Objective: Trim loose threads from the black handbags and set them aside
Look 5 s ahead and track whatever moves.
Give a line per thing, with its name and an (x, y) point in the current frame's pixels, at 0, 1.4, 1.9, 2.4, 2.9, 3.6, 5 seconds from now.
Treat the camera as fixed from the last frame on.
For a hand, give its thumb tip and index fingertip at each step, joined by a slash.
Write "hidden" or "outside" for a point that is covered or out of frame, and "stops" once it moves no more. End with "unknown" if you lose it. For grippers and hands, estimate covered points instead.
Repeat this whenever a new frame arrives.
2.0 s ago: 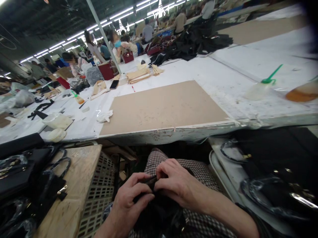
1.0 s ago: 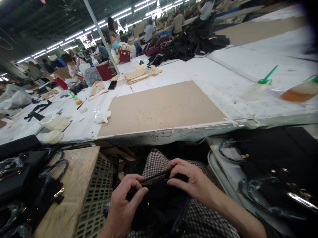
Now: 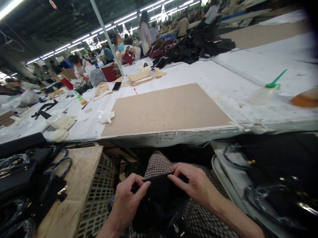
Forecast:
black handbag with wrapped handles: (160, 206) (163, 215) (163, 209) (161, 206) (164, 206) (166, 204) (163, 215)
left hand: (147, 183)/(142, 190) (152, 186)/(155, 195) (140, 188)/(143, 189) (142, 189)/(140, 187) (140, 189)/(141, 190) (142, 188)/(142, 193) (146, 188)/(144, 190)
right hand: (172, 175)/(178, 181) (160, 184)/(162, 193) (170, 182)/(160, 184) (168, 181)/(165, 182) (170, 181)/(169, 183) (170, 177)/(169, 180) (156, 186)/(157, 192)

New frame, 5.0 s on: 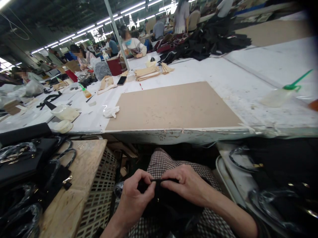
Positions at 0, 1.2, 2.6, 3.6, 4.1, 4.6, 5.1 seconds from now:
black handbag with wrapped handles: (170, 212) (169, 206) (188, 214) (191, 157) (182, 169) (178, 181) (179, 199)
left hand: (152, 184)/(150, 186) (145, 184)/(154, 181) (161, 203)/(166, 190) (153, 175)/(144, 155) (151, 179)/(152, 170) (146, 212)/(148, 207) (149, 212)/(156, 204)
right hand: (162, 182)/(163, 188) (178, 182)/(173, 188) (185, 177)/(181, 180) unknown

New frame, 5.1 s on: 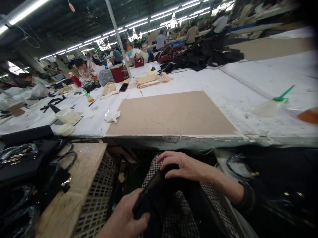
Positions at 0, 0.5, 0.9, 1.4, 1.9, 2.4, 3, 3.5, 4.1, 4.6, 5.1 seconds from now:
black handbag with wrapped handles: (174, 202) (158, 197) (160, 195) (159, 201) (162, 204) (162, 201) (164, 199) (165, 199) (165, 202) (165, 205) (172, 204)
left hand: (145, 214)/(152, 206) (135, 189)/(134, 188) (139, 189)/(136, 186) (146, 181)/(142, 182) (151, 184)/(146, 186) (154, 173)/(155, 179) (156, 174)/(158, 180) (161, 172)/(162, 175) (144, 187)/(149, 193) (169, 180)/(171, 174) (175, 181)/(180, 179)
right hand: (166, 178)/(164, 173) (154, 169)/(158, 171) (155, 168)/(158, 171) (156, 171)/(158, 173) (158, 173)/(160, 175) (158, 171)/(160, 173) (164, 169)/(167, 173) (165, 170)/(168, 166) (165, 172)/(168, 167) (168, 173)/(170, 170) outside/(217, 206)

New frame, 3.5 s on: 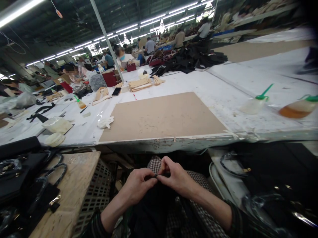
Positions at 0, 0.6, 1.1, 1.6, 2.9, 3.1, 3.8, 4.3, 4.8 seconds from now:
black handbag with wrapped handles: (161, 209) (161, 213) (161, 217) (169, 214) (168, 219) (166, 217) (165, 218) (164, 216) (164, 215)
left hand: (156, 180)/(157, 183) (138, 198)/(145, 204) (164, 188)/(166, 181) (171, 188)/(176, 185) (160, 197)/(161, 193) (159, 196)/(160, 193) (160, 196)/(161, 194) (161, 196)/(161, 193) (160, 195)/(160, 191)
right hand: (160, 177)/(163, 173) (160, 179)/(163, 173) (163, 180)/(164, 176) outside/(214, 211) (192, 204)/(187, 203) (196, 205)/(185, 201) (189, 200)/(183, 197) (190, 205)/(181, 204) (190, 205)/(179, 201)

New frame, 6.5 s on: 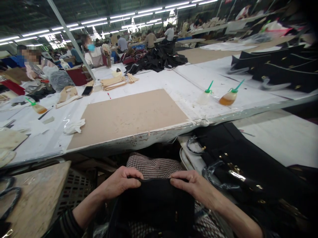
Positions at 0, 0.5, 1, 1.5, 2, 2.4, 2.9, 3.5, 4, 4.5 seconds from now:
black handbag with wrapped handles: (155, 205) (153, 211) (153, 212) (158, 209) (161, 206) (162, 205) (150, 200) (149, 202) (152, 212) (157, 215)
left hand: (140, 185)/(144, 185) (141, 187)/(144, 185) (139, 190)/(142, 190) (144, 186)/(143, 189) (162, 183)/(154, 189) (159, 182)/(151, 185) (129, 185)/(131, 181) (128, 180)/(126, 187) (123, 192)/(119, 195) (118, 195)/(117, 197)
right hand: (172, 181)/(173, 190) (150, 192)/(158, 193) (168, 192)/(184, 201) (178, 193)/(177, 201) (173, 186)/(175, 191) (174, 188)/(175, 195) (172, 183)/(172, 189) (167, 180)/(169, 186) (140, 183)/(145, 184) (169, 183)/(178, 191)

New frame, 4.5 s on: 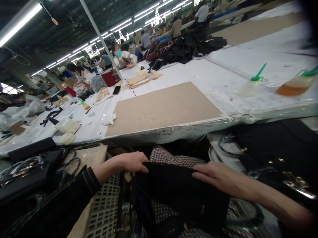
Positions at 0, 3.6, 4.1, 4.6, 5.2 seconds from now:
black handbag with gold clasp: (291, 175) (291, 175) (291, 175) outside (195, 167)
left hand: (146, 173)/(144, 175) (198, 161)/(193, 154) unknown
right hand: (194, 173)/(204, 183) (281, 186)/(268, 181) outside outside (233, 147)/(207, 141)

